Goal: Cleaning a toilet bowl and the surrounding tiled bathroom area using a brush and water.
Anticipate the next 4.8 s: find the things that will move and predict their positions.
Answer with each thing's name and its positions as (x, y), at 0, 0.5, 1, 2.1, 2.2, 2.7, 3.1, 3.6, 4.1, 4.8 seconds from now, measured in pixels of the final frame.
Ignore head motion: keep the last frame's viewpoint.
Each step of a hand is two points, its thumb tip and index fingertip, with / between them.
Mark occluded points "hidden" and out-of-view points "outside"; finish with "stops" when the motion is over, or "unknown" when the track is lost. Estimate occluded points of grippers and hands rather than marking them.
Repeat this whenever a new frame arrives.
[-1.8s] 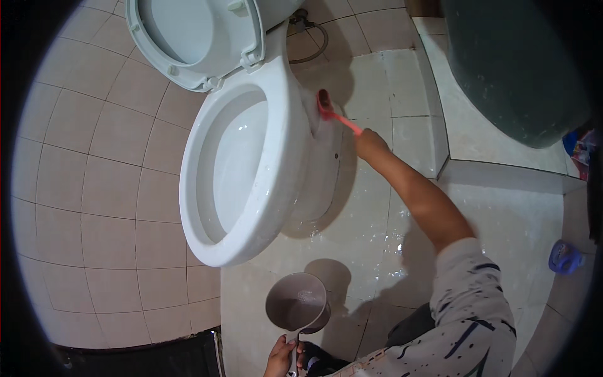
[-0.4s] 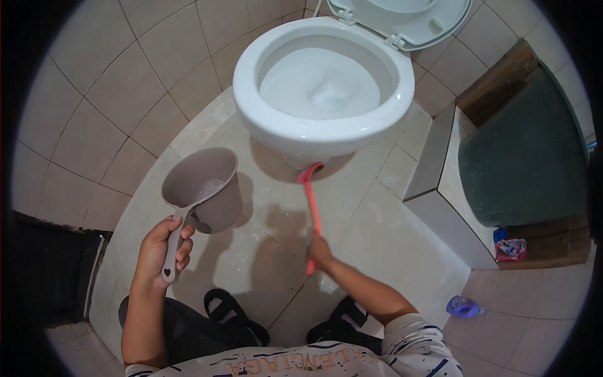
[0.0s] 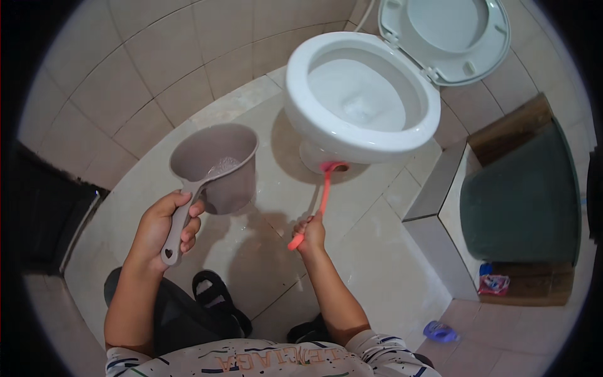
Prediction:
pink toilet brush: (323, 202) (294, 224) (317, 169) (307, 137) (296, 149) (290, 156) (339, 50) (365, 50) (415, 90) (440, 102)
gray plastic water dipper: (214, 171) (199, 160) (155, 112) (191, 117) (188, 117) (183, 116) (176, 111) (176, 131) outside outside
left hand: (184, 190)/(185, 205) (182, 169)/(185, 182) (164, 122)/(169, 126) (202, 119)/(207, 122) (200, 118)/(205, 122) (195, 118)/(200, 121) (184, 117)/(188, 121) (189, 164)/(189, 165) (183, 41)/(180, 33) outside
right hand: (316, 211)/(305, 220) (301, 246)/(299, 256) (329, 206)/(338, 203) (295, 158)/(298, 173) (294, 153)/(296, 167) (284, 170)/(290, 185) (398, 91)/(413, 96) (402, 59)/(419, 74) (440, 107)/(441, 142) (445, 106)/(446, 116)

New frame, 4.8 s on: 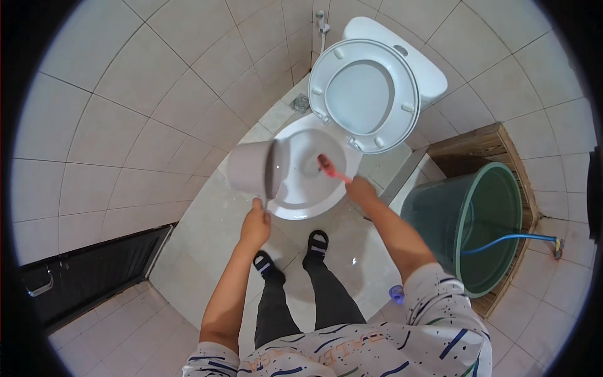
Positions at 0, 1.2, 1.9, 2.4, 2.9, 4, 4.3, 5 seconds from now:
pink toilet brush: (346, 179) (296, 211) (288, 165) (296, 161) (295, 167) (312, 211) (345, 160) (317, 210)
gray plastic water dipper: (254, 171) (230, 260) (213, 243) (204, 239) (205, 236) (222, 230) (226, 229) (227, 226)
left hand: (265, 213)/(260, 204) (240, 287)/(238, 287) (220, 271)/(219, 270) (205, 268)/(204, 264) (206, 265)/(206, 262) (225, 256)/(225, 255) (230, 257)/(230, 255) (231, 254)/(231, 252)
right hand: (345, 185)/(351, 186) (304, 216)/(313, 222) (289, 170)/(280, 182) (294, 170)/(289, 181) (295, 172)/(286, 182) (322, 218)/(329, 216) (355, 168)/(357, 165) (316, 217)/(324, 220)

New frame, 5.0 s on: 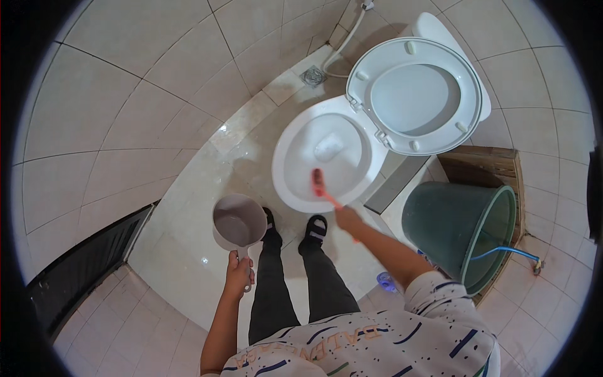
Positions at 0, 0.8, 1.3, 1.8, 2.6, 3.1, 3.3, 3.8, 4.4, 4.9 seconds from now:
pink toilet brush: (335, 204) (325, 183) (316, 194) (339, 203) (340, 201) (395, 159) (386, 148) (396, 157) (338, 142) (362, 123)
gray plastic water dipper: (239, 224) (243, 224) (244, 227) (251, 223) (253, 223) (253, 227) (255, 225) (259, 229) (252, 234) (253, 230)
left hand: (247, 258)/(245, 255) (251, 258)/(248, 254) (252, 261)/(248, 254) (260, 257)/(257, 253) (259, 256)/(257, 251) (260, 258)/(257, 255) (263, 258)/(259, 254) (265, 262)/(263, 258) (260, 266)/(256, 262) (260, 264)/(258, 260)
right hand: (335, 211)/(341, 214) (318, 191)/(324, 196) (322, 202)/(329, 210) (344, 209)/(350, 215) (347, 208)/(355, 209) (404, 174)/(410, 173) (394, 159)/(401, 158) (399, 164)/(405, 168) (351, 147)/(358, 151) (363, 129)/(372, 135)

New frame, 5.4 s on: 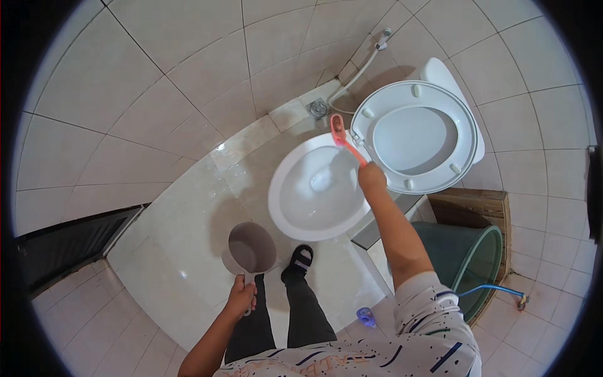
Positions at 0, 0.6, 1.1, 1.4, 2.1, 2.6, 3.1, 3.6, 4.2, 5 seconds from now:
pink toilet brush: (358, 156) (359, 148) (354, 155) (318, 173) (315, 177) (297, 234) (367, 238) (368, 244) (363, 240) (326, 228)
gray plastic water dipper: (251, 252) (260, 248) (258, 249) (262, 247) (238, 244) (232, 244) (239, 234) (237, 233) (241, 224) (246, 233)
left hand: (253, 284)/(251, 280) (264, 283)/(262, 277) (262, 285)/(260, 279) (264, 284)/(262, 280) (244, 280)/(242, 276) (233, 280)/(232, 277) (234, 271)/(233, 267) (229, 269)/(228, 264) (229, 262)/(227, 254) (242, 268)/(240, 265)
right hand: (363, 167)/(367, 172) (364, 161)/(369, 159) (352, 164)/(358, 170) (334, 182)/(341, 185) (321, 189)/(329, 196) (310, 249)/(320, 249) (371, 253)/(375, 258) (371, 259)/(375, 264) (359, 245)/(352, 253) (329, 235)/(330, 241)

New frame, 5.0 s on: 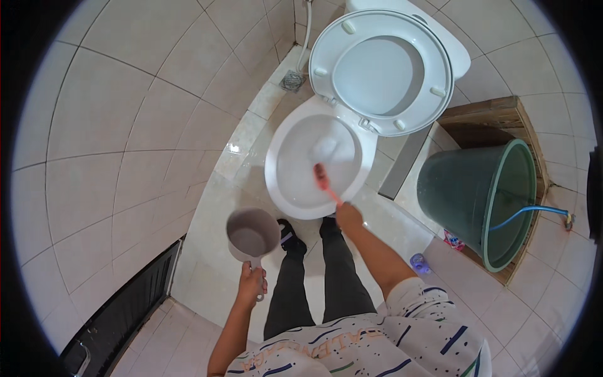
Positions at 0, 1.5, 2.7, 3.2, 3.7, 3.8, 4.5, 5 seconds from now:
pink toilet brush: (335, 198) (363, 151) (342, 204) (363, 167) (311, 188) (314, 173) (356, 151) (318, 200)
gray plastic water dipper: (253, 237) (270, 235) (270, 236) (264, 236) (265, 237) (264, 236) (266, 234) (262, 239)
left hand: (259, 269)/(258, 266) (281, 267)/(279, 266) (282, 268)/(280, 265) (276, 267)/(275, 265) (276, 269)/(275, 267) (276, 268)/(275, 266) (278, 268)/(277, 265) (265, 275)/(264, 272)
right hand: (340, 204)/(344, 209) (367, 152)/(369, 151) (346, 207)/(344, 202) (366, 173)/(373, 174) (312, 194)/(322, 200) (319, 178)/(328, 186) (360, 158)/(367, 160) (324, 208)/(327, 214)

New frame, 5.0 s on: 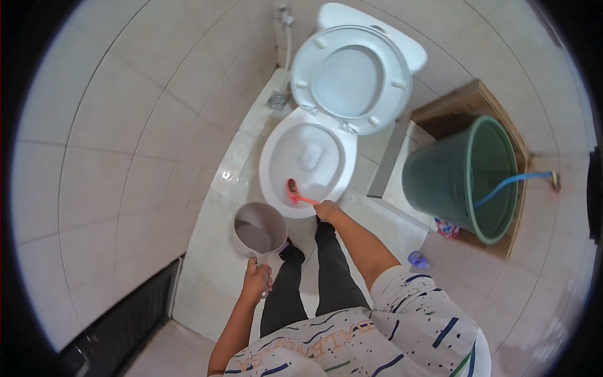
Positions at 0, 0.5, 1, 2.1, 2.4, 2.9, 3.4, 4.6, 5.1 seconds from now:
pink toilet brush: (310, 202) (375, 255) (402, 257) (426, 241) stops
gray plastic water dipper: (260, 231) (311, 223) (381, 258) (450, 265) (503, 220) (504, 209) (485, 215) (374, 5) (452, 25)
left hand: (265, 265)/(264, 263) (301, 254)/(298, 251) (370, 284)/(366, 280) (443, 291)/(440, 289) (486, 254)/(485, 247) (496, 220)/(494, 219) (466, 254)/(457, 246) (390, 34)/(376, 42) (464, 66)/(455, 66)
right hand: (315, 207)/(319, 213) (389, 272)/(385, 275) (423, 258)/(422, 260) (449, 269)/(447, 269) (461, 274)/(459, 275) (452, 288)/(451, 288) (452, 215)/(442, 212) (422, 38)/(396, 56) (451, 38)/(435, 41)

